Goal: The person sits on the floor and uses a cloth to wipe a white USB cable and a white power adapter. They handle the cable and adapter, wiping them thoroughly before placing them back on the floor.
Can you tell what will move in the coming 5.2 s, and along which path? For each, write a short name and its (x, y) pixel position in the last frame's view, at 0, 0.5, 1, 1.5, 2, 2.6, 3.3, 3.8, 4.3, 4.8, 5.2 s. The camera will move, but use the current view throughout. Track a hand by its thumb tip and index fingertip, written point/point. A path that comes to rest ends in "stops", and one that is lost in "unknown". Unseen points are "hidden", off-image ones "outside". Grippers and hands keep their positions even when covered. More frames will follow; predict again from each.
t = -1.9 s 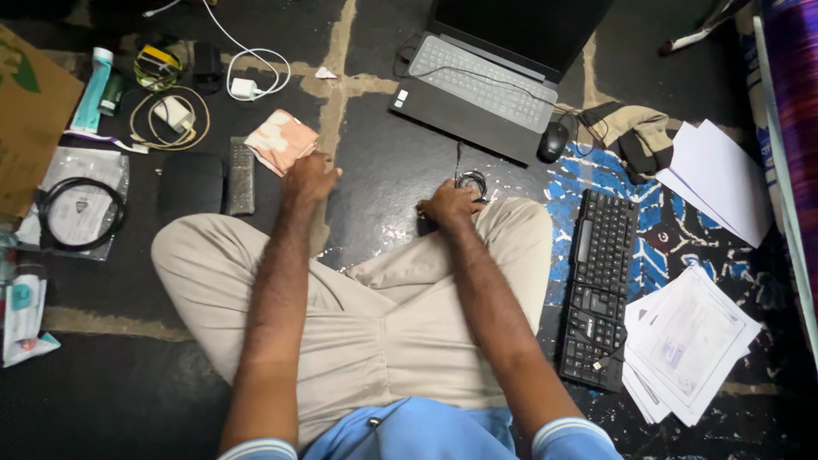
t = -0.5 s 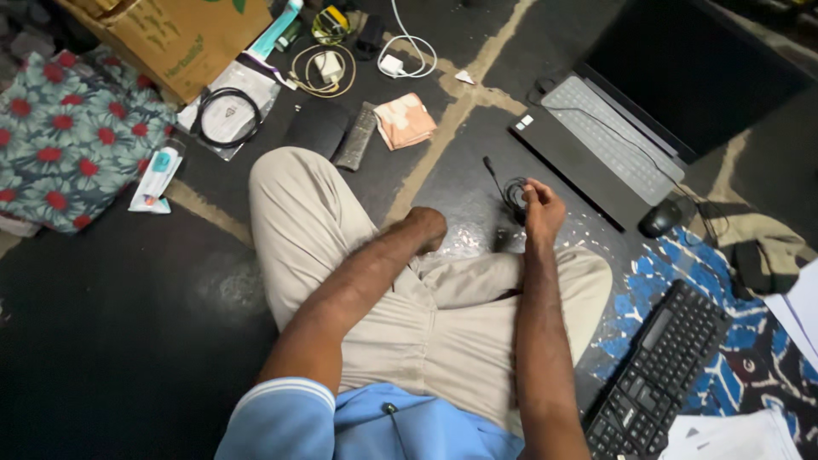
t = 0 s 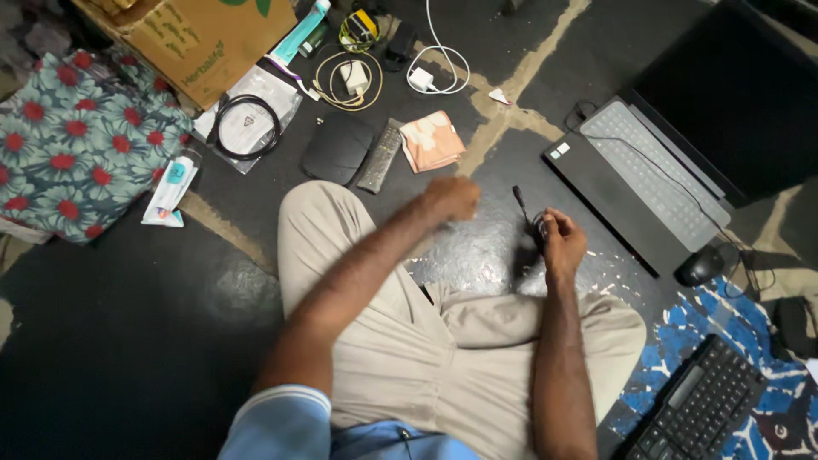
white power adapter: (421, 79) (421, 79) (440, 89) (459, 98) (507, 192) (501, 212) (499, 220) (498, 203) (503, 188) (510, 187) (519, 185)
white USB cable: (441, 49) (441, 49) (441, 49) (448, 54) (494, 141) (487, 156) (483, 142) (508, 131) (513, 118) (529, 117) (536, 128)
left hand: (465, 209)/(465, 205) (419, 128)/(424, 116) (425, 89)/(434, 71) (459, 104)/(453, 95) (503, 191)/(498, 163) (493, 205)/(484, 181) (508, 218)/(501, 209) (499, 222)/(495, 197) (494, 204)/(500, 179) (515, 210)/(506, 179) (513, 206)/(510, 175)
right hand: (548, 217)/(548, 211) (537, 210)/(537, 206) (534, 206)/(535, 203) (532, 211)/(532, 207) (534, 205)/(516, 206) (511, 208)/(497, 205) (501, 214)/(497, 218) (509, 208)/(499, 197) (514, 206)/(519, 197) (505, 213)/(510, 198) (512, 208)/(510, 200)

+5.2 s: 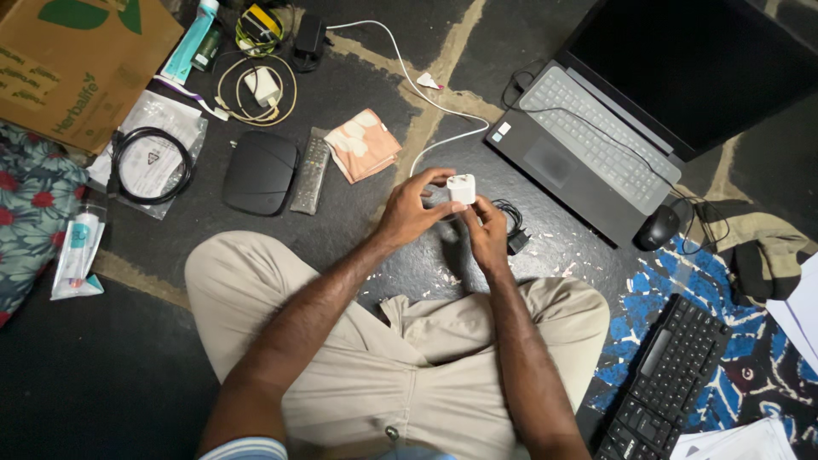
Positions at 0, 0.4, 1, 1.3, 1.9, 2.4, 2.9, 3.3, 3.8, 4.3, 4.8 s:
white power adapter: (461, 189) (454, 189) (455, 191) (448, 183) (408, 160) (388, 166) (380, 180) (374, 191) stops
white USB cable: (470, 118) (473, 118) (482, 120) (483, 118) (479, 115) (481, 115) (487, 117) (490, 118) (481, 134) (470, 168) (473, 170)
left hand: (461, 208)/(452, 172) (462, 209)/(457, 162) (455, 211)/(460, 167) (451, 203)/(448, 164) (399, 159)/(406, 155) (389, 189)/(401, 166) (376, 195)/(382, 175) (427, 210)/(430, 177) (424, 230)/(436, 202) (424, 223)/(425, 223) (454, 229)/(459, 231)
right hand: (462, 206)/(459, 197) (459, 208)/(458, 212) (462, 209)/(459, 210) (470, 204)/(466, 206) (509, 190)/(511, 180) (503, 192)/(500, 180) (499, 197)/(499, 183) (489, 199)/(517, 178) (452, 214)/(431, 220) (481, 205)/(461, 206) (491, 211)/(481, 198)

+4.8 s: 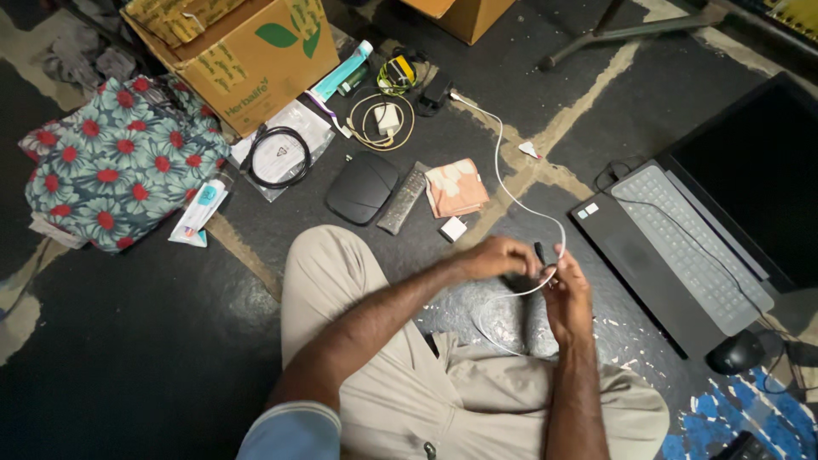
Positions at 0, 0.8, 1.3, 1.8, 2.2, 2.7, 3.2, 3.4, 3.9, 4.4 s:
white USB cable: (556, 224) (459, 280) (463, 256) (478, 198) (415, 136) (415, 183) (435, 130) (462, 126) (470, 171) (482, 198)
peach and white cloth: (456, 188) (456, 188) (456, 188) (456, 188) (456, 188) (465, 182) (474, 172) (510, 161) (533, 227) (514, 244)
left hand: (524, 273)/(529, 276) (417, 148)/(408, 137) (325, 106)/(318, 104) (395, 80)/(416, 94) (382, 70)/(411, 82) (397, 76)/(422, 82) (392, 72)/(406, 62) (394, 74)/(410, 68) (396, 81)/(411, 72) (411, 97)/(425, 91)
right hand: (565, 264)/(556, 251) (482, 340)/(473, 337) (493, 320)/(486, 320) (513, 216)/(517, 211) (466, 192)/(496, 166) (467, 193)/(485, 179) (483, 176)/(489, 177) (512, 173)/(517, 169) (541, 234)/(552, 222) (541, 253)/(535, 239)

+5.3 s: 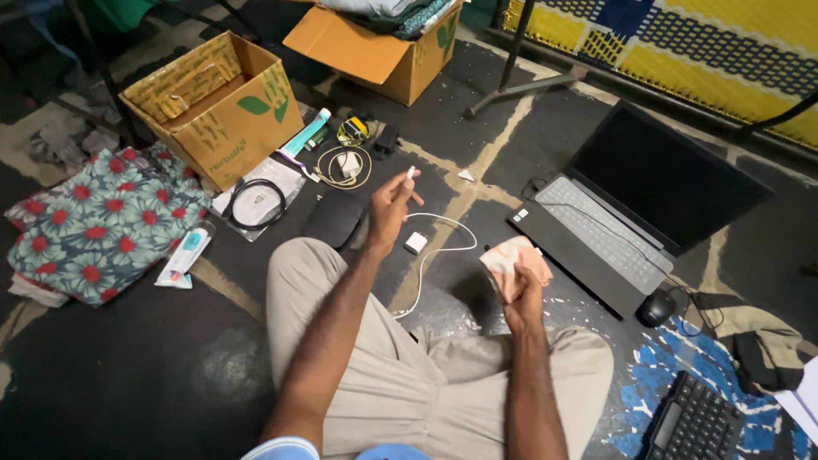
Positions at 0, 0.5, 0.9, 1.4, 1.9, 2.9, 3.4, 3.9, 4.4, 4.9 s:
white USB cable: (470, 243) (473, 261) (465, 269) (474, 281) (469, 271) (471, 266) (462, 242) (471, 280) (452, 237) (457, 238)
peach and white cloth: (515, 264) (520, 256) (515, 244) (487, 245) (483, 251) (495, 246) (492, 254) (484, 244) (485, 246) (488, 257)
left hand: (411, 182)/(417, 172) (449, 212)/(459, 213) (461, 219)/(468, 220) (468, 238)/(468, 237) (468, 240)/(474, 230) (464, 246)/(478, 234) (482, 256)/(476, 250) (473, 245)/(467, 240) (475, 248)/(476, 249) (479, 255)/(476, 244)
right hand: (518, 268)/(516, 253) (517, 264)/(527, 250) (517, 248)/(518, 239) (497, 261)/(491, 253) (503, 273)/(499, 266) (495, 259)/(508, 242) (495, 258)/(496, 247) (494, 257)/(492, 253) (489, 259)/(485, 252) (488, 262)/(492, 247)

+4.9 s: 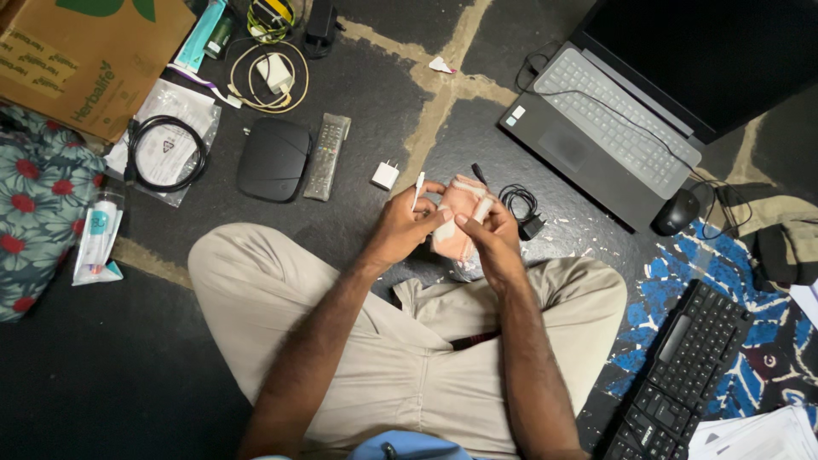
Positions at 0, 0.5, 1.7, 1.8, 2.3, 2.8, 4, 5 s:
white USB cable: (418, 190) (417, 192) (436, 241) (437, 241) (441, 254) (489, 262) (485, 142) (500, 167)
peach and white cloth: (461, 216) (455, 227) (482, 209) (483, 209) (489, 191) (536, 165) (524, 225) (525, 232)
left hand: (449, 214)/(445, 193) (439, 222)/(452, 201) (405, 175)/(424, 183) (414, 181)/(431, 183) (431, 187)/(434, 172) (481, 140)/(483, 119) (496, 199)/(506, 181) (494, 201)/(506, 180)
right hand: (462, 218)/(466, 192) (464, 232)/(468, 226) (480, 222)/(479, 201) (477, 217)/(476, 198) (480, 208)/(484, 181) (527, 182)/(532, 140) (489, 237)/(531, 213) (497, 222)/(543, 214)

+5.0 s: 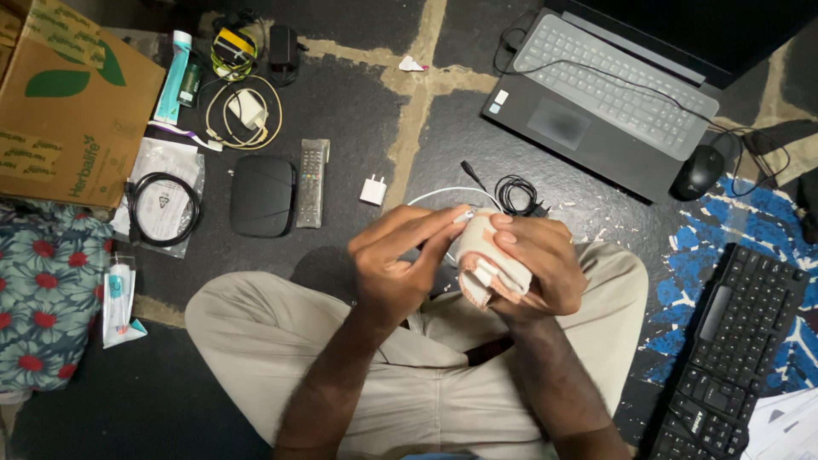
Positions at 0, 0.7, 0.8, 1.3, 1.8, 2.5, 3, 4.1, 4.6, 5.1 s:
white USB cable: (454, 189) (478, 272) (478, 271) (442, 185) (473, 189) (445, 204) (455, 255) (461, 247) (457, 256) (459, 275)
peach and white cloth: (489, 258) (551, 206) (546, 214) (500, 238) (542, 207) (476, 246) (508, 240) (522, 216) (510, 229) (522, 209)
left hand: (455, 225)/(460, 205) (447, 218)/(450, 196) (448, 220)/(451, 198) (460, 224)/(463, 202) (453, 211)/(437, 190) (434, 208)/(438, 194) (443, 217)/(452, 198) (452, 218)/(459, 200) stops
right hand: (459, 250)/(505, 237) (532, 217)/(563, 190) (523, 218)/(569, 190) (475, 229)/(510, 214) (517, 215)/(550, 183) (453, 246)/(484, 227) (478, 230)/(512, 215) (498, 215)/(525, 192) (480, 229)/(510, 207) (502, 211)/(526, 185)

